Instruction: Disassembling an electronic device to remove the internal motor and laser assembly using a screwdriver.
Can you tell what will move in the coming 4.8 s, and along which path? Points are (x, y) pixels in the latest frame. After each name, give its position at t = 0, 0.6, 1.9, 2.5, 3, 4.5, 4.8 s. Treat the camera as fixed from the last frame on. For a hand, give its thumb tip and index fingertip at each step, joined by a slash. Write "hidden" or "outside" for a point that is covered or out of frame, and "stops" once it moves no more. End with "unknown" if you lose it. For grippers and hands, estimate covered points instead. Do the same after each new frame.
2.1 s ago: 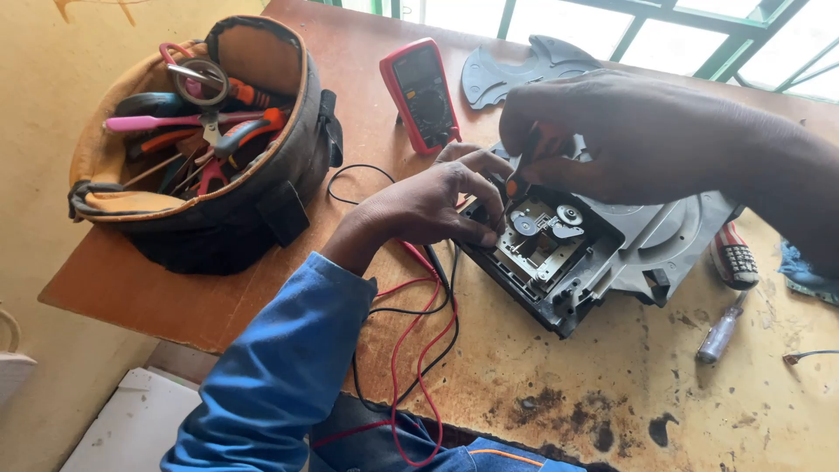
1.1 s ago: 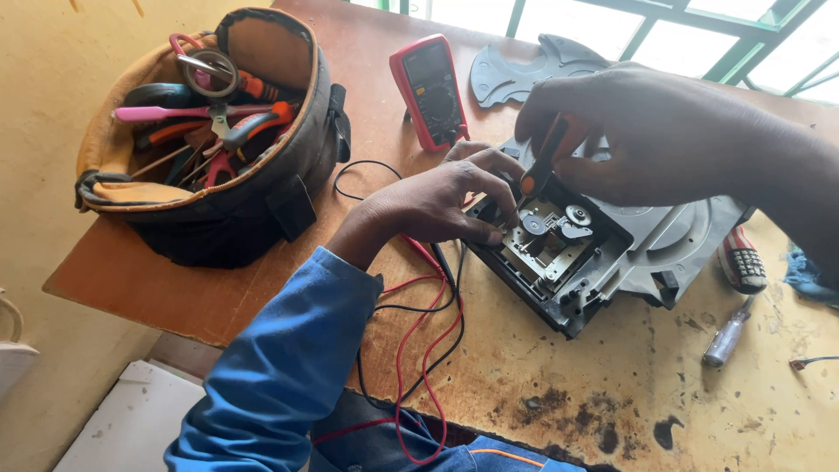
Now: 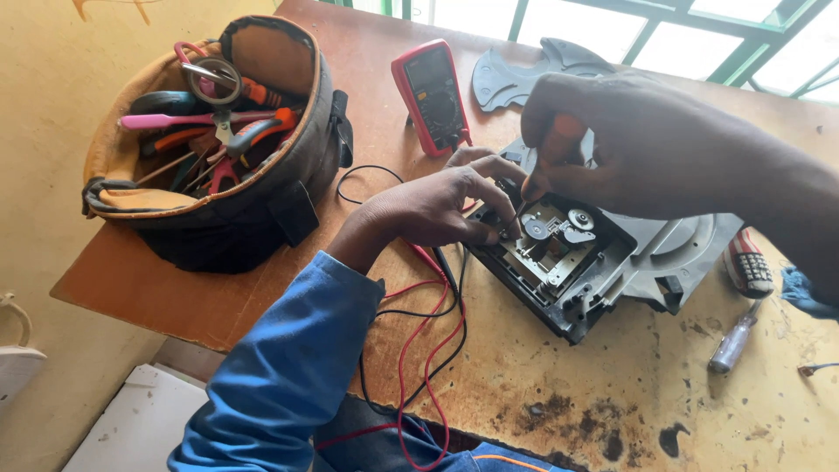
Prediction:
orange and black screwdriver: (545, 168) (551, 172) (615, 152) (758, 170) (642, 222) (629, 221) (624, 235)
left hand: (493, 248)/(514, 240) (496, 248)/(514, 237) (545, 228)/(533, 220) (639, 185)/(660, 169) (548, 286)/(554, 285) (575, 278)/(584, 263) (563, 295)/(569, 295)
right hand: (551, 176)/(544, 151) (533, 151)/(572, 152) (638, 138)/(634, 133) (760, 154)/(777, 166) (617, 240)/(632, 217) (593, 237)/(660, 217) (649, 229)/(647, 246)

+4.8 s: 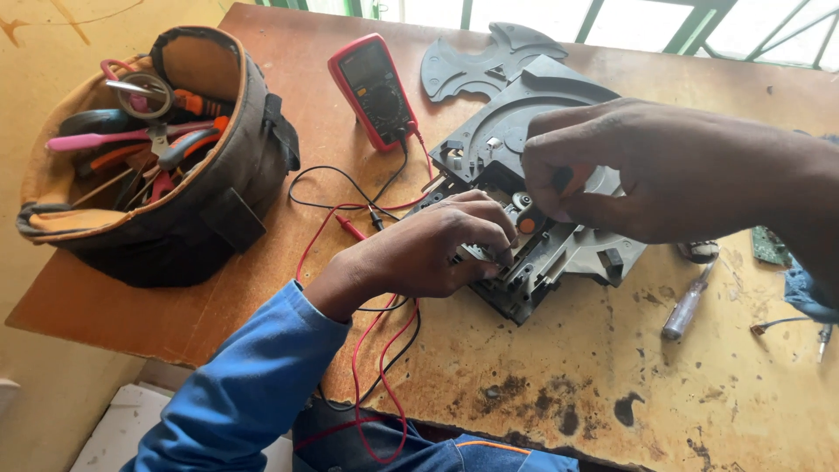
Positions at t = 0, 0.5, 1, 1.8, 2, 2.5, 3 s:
right hand: (562, 202)/(559, 218) (550, 206)/(533, 204) (540, 201)/(525, 185) (543, 218)/(538, 179) (513, 199)/(546, 178) (516, 206)/(544, 195) (540, 219)/(534, 183)

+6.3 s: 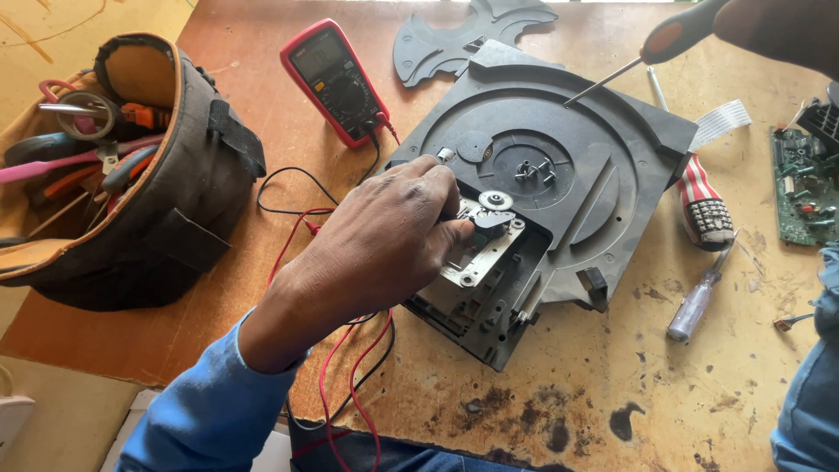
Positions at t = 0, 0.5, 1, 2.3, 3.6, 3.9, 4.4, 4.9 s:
orange and black screwdriver: hidden hidden hidden (484, 158) (476, 263) (461, 275) (572, 225) (502, 213)
metal motor and laser assembly: (475, 239) (446, 230) (421, 189) (439, 233) (426, 244) (415, 238) (407, 240) (431, 218)
white flat ribbon cable: hidden (465, 280) (453, 230) (489, 286) hidden hidden (541, 272) (510, 310)
left hand: (471, 232)/(446, 226) (417, 223)/(422, 223) (418, 178)/(422, 191) (408, 223)/(440, 160) (416, 232)/(432, 207) (398, 218)/(429, 200) (372, 209)/(418, 181) (432, 190)/(438, 208)

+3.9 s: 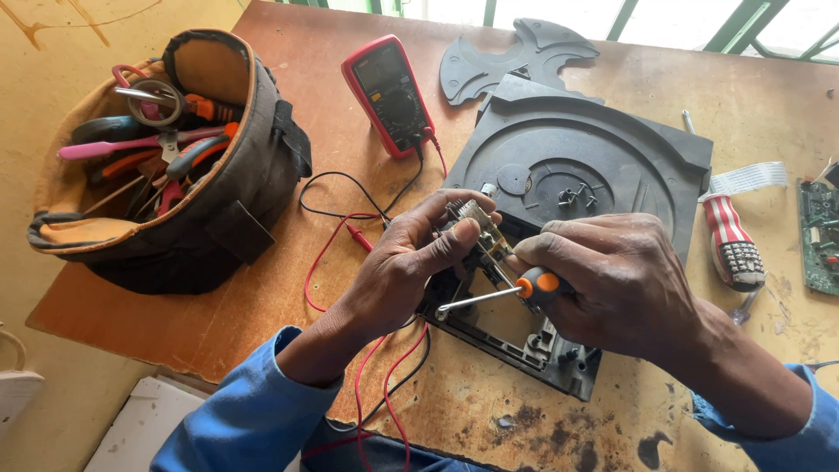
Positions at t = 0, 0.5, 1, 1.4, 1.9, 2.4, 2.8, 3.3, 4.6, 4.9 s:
orange and black screwdriver: (535, 286) (642, 248) (562, 231) (616, 166) (610, 177) (559, 294) (578, 290) (601, 285) (665, 195) (684, 286)
metal motor and laser assembly: (490, 246) (472, 247) (495, 227) (560, 212) (556, 226) (496, 282) (508, 283) (523, 284) (587, 231) (603, 309)
white flat ribbon cable: hidden (590, 291) (550, 325) stops
left hand: (473, 226)/(495, 212) (447, 216)/(483, 193) (508, 204)/(501, 220) (495, 244)/(486, 208) (501, 419)/(488, 430) (509, 460)/(528, 450) (750, 246)/(797, 257) (785, 195)/(771, 207) (520, 228)/(542, 202) (511, 242)/(534, 217)
right hand: (523, 273)/(520, 268) (594, 291)/(644, 292) (516, 269)/(561, 268) (568, 206)/(580, 216) (566, 224)/(578, 234) (518, 306)/(528, 292) (576, 296)/(571, 286) (588, 300)/(601, 271) (626, 228)/(636, 237) (619, 322)/(642, 294)

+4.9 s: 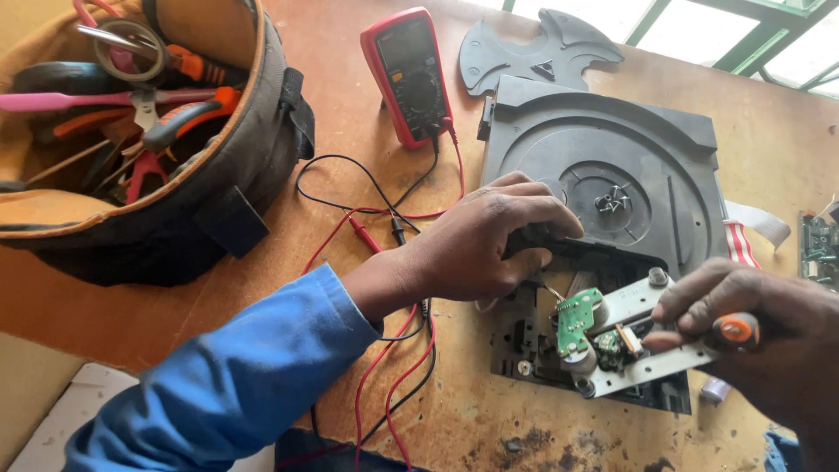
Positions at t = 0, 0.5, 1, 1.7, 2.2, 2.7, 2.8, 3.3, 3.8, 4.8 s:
orange and black screwdriver: (735, 330) (745, 313) (734, 293) (702, 293) (762, 348) (670, 208) (648, 204) (629, 192) (732, 158) outside
metal motor and laser assembly: (627, 336) (639, 334) (635, 324) (621, 313) (631, 330) stops
grey plastic disc tray chassis: (596, 243) (596, 236) (594, 236) (598, 238) (620, 241) (607, 246) (608, 247) (603, 247) (652, 260) (609, 246)
left hand: (545, 261)/(577, 239) (551, 281)/(551, 283) (552, 281)/(550, 272) (525, 380)/(559, 345) (588, 397)/(591, 349) (546, 394)/(567, 354) (536, 394)/(567, 352) (537, 404)/(571, 361) (666, 410)/(626, 329) outside
right hand: (657, 358)/(688, 333) (658, 330)/(693, 325) (660, 320)/(685, 305) (651, 305)/(663, 300) (685, 353)/(644, 322) (641, 220)/(625, 185) (621, 214)/(608, 180) (619, 199)/(639, 216) (690, 183)/(680, 178) outside

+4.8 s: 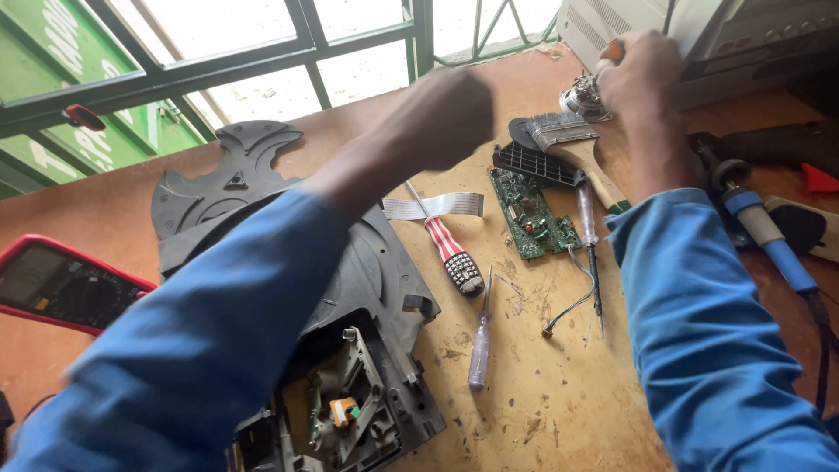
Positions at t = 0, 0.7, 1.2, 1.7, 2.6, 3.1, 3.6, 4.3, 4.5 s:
orange and black screwdriver: (612, 54) (511, 148) (379, 271) (360, 331) (310, 322) hidden hidden (459, 438) (460, 470)
metal motor and laser assembly: (346, 404) (346, 404) (346, 404) (346, 404) (346, 404) (214, 284) (156, 271) (170, 338) (209, 330)
grey plastic disc tray chassis: (308, 328) (308, 328) (308, 328) (292, 342) (159, 328) (315, 133) (251, 215) (326, 337) (349, 355)
left hand: (474, 115)/(462, 144) (454, 104)/(493, 97) outside/(215, 434) outside/(248, 459) outside (223, 347)/(211, 284) (154, 295)/(168, 244) (137, 313)/(190, 278) (170, 304)/(234, 269)

